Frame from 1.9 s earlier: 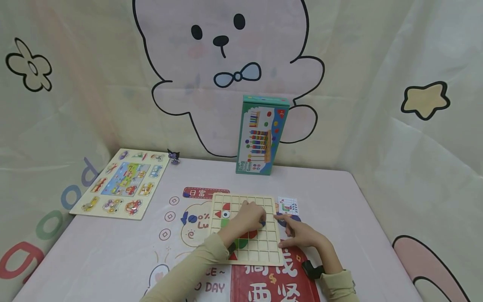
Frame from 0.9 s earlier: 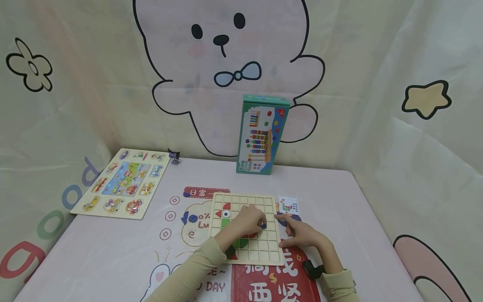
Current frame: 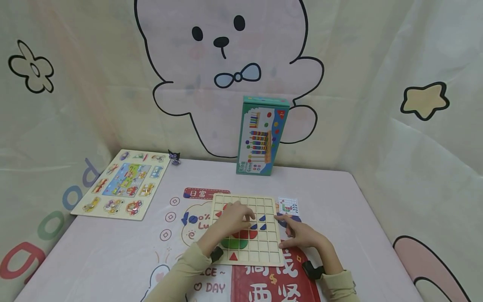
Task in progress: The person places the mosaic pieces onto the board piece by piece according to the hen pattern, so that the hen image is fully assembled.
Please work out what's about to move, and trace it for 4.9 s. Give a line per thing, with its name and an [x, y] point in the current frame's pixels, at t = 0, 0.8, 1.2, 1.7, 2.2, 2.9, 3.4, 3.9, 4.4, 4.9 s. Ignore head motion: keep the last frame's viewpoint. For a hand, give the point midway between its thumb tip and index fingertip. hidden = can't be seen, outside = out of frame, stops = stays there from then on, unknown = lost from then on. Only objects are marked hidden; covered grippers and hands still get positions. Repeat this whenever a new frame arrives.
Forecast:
blue half-round mosaic piece: [186, 195] [186, 195] [186, 196] [187, 196] [187, 196] [190, 198] [200, 201] [213, 208] [227, 215] [243, 223]
left hand: [257, 223] [223, 213] [206, 205] [191, 198] [190, 197] [193, 200] [203, 204] [217, 211] [231, 217] [248, 224]

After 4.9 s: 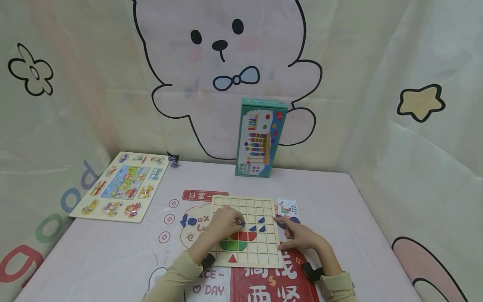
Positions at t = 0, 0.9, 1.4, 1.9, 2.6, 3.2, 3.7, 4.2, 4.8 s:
blue half-round mosaic piece: [242, 224] [261, 234] [264, 238] stops
left hand: [247, 226] [265, 237] [268, 240] [267, 240] [251, 231] [220, 227] [198, 228] [184, 227] [185, 225]

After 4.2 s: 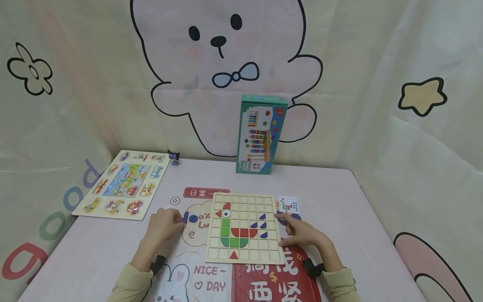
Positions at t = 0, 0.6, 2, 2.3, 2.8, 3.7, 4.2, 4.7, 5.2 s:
blue half-round mosaic piece: [184, 221] [186, 219] [209, 220] [221, 220] [237, 222] [262, 216] [269, 214] stops
left hand: [185, 225] [186, 222] [213, 223] [224, 223] [241, 224] [264, 219] [273, 216] [275, 218] [275, 222]

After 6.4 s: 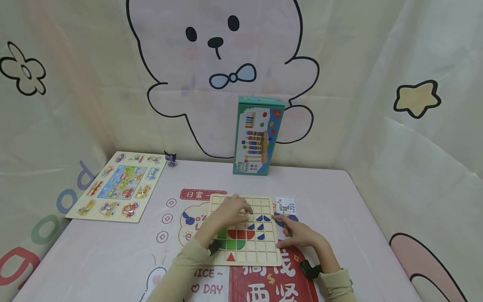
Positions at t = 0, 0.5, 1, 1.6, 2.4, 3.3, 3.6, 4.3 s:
blue half-round mosaic piece: [185, 215] [185, 215] [185, 215] [185, 216] [188, 213] [223, 212] [236, 215] [257, 220]
left hand: [254, 218] [230, 217] [203, 214] [188, 216] [192, 216] [228, 216] [241, 219] [261, 224]

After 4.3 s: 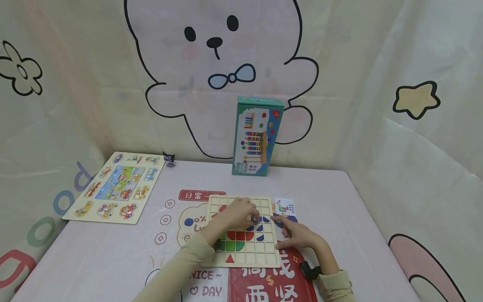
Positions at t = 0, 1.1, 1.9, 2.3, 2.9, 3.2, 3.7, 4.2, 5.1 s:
blue half-round mosaic piece: [256, 221] [268, 227] stops
left hand: [261, 225] [272, 231] [273, 229] [274, 230] [270, 228] [259, 226] [229, 223] [200, 224] [186, 226]

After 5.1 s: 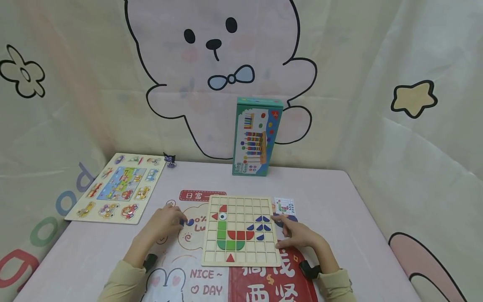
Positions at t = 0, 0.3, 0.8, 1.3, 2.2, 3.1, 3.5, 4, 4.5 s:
blue half-round mosaic piece: [183, 222] [179, 224] [183, 227] [199, 228] [232, 229] [257, 232] [267, 234] [269, 237] [269, 237]
left hand: [187, 226] [182, 227] [186, 229] [201, 230] [237, 231] [263, 236] [272, 237] stops

